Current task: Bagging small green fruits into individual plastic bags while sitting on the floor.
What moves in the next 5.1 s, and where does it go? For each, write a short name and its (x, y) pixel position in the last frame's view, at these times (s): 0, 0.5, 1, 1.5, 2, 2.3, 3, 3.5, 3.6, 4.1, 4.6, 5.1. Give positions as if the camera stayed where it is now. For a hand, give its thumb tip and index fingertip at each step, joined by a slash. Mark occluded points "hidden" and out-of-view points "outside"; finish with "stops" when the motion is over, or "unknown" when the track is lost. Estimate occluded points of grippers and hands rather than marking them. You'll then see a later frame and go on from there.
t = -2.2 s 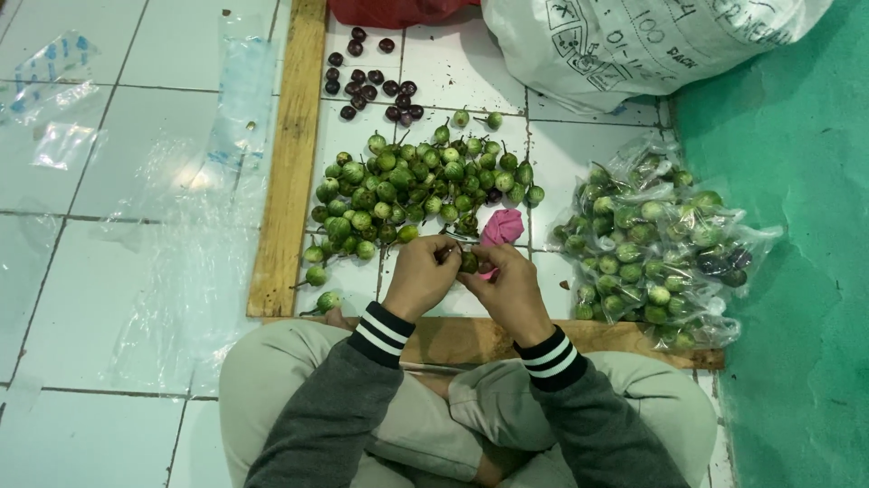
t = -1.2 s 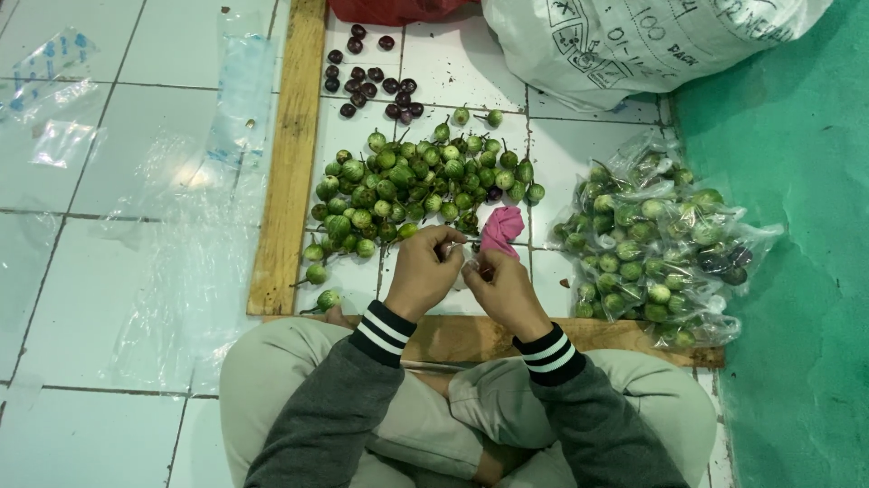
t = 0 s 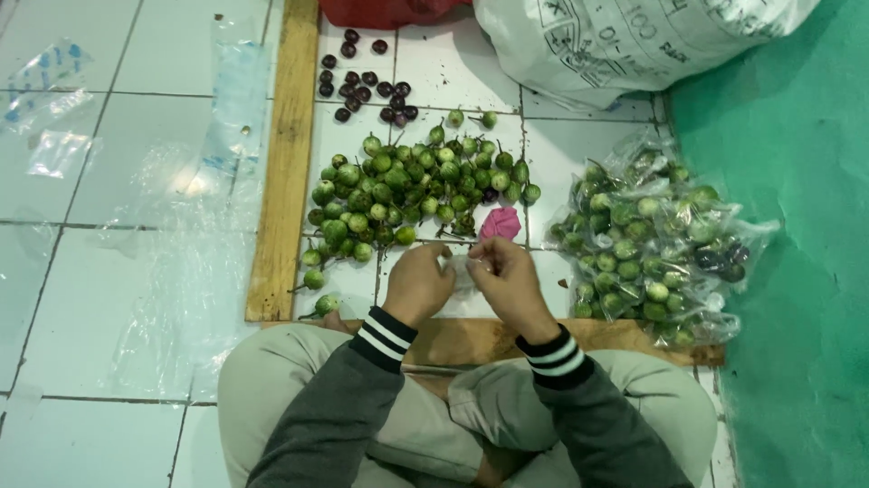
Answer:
small clear plastic bag of green fruits: (460, 270) (467, 267) (471, 265) (465, 274) (463, 269) (469, 265) (469, 278) (483, 227) (529, 231) (486, 282) (480, 261) (481, 269)
left hand: (447, 266)/(449, 260) (463, 268)/(478, 254) (456, 266)/(470, 257) (449, 261)/(460, 256) (460, 262)/(475, 252) (497, 285)/(505, 240) (491, 288)/(471, 294) (473, 240)/(489, 225) (493, 259)/(503, 238) (486, 271)/(493, 268) (468, 253)/(477, 243) (480, 249)/(482, 246)
right hand: (473, 266)/(471, 256) (477, 269)/(467, 273) (488, 266)/(477, 242) (491, 266)/(479, 234) (466, 274)/(452, 250) (465, 254)/(470, 248) (489, 285)/(478, 287) (507, 263)/(506, 278) (495, 285)/(504, 307) (489, 260)/(479, 254) (476, 267)/(474, 231) (492, 254)/(494, 234)

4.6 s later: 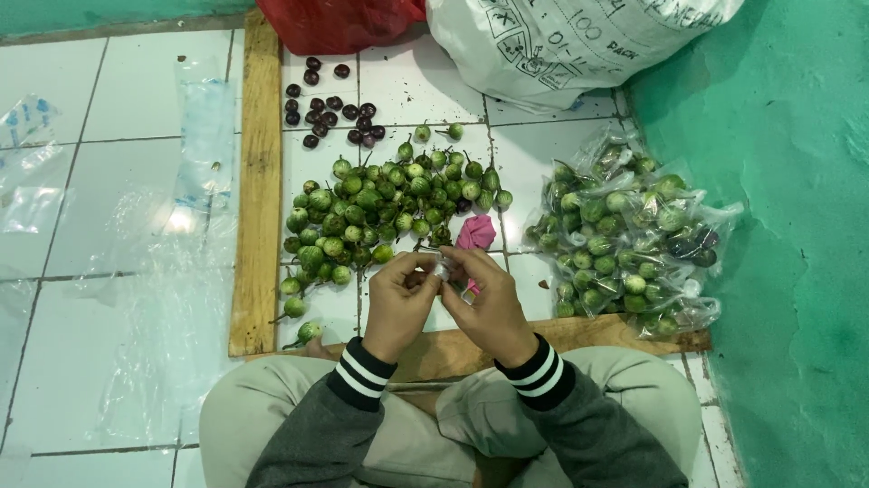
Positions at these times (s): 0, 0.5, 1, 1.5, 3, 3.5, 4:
small clear plastic bag of green fruits: (447, 278) (448, 286) (427, 321) (520, 275) hidden hidden hidden
pink cloth: (475, 239) (475, 239) (475, 239) (475, 239) (476, 248) (453, 270) (446, 293)
left hand: (435, 271)/(443, 260) (446, 266)/(448, 263) (431, 276)/(431, 286) (513, 256)/(520, 257) (422, 341)/(409, 321) (418, 270)/(413, 290) (450, 296)/(452, 288)
right hand: (443, 285)/(437, 249) (457, 271)/(456, 250) (438, 290)/(430, 272) (540, 246)/(540, 210) (465, 274)/(481, 252) (465, 269)/(460, 244) (445, 281)/(448, 271)

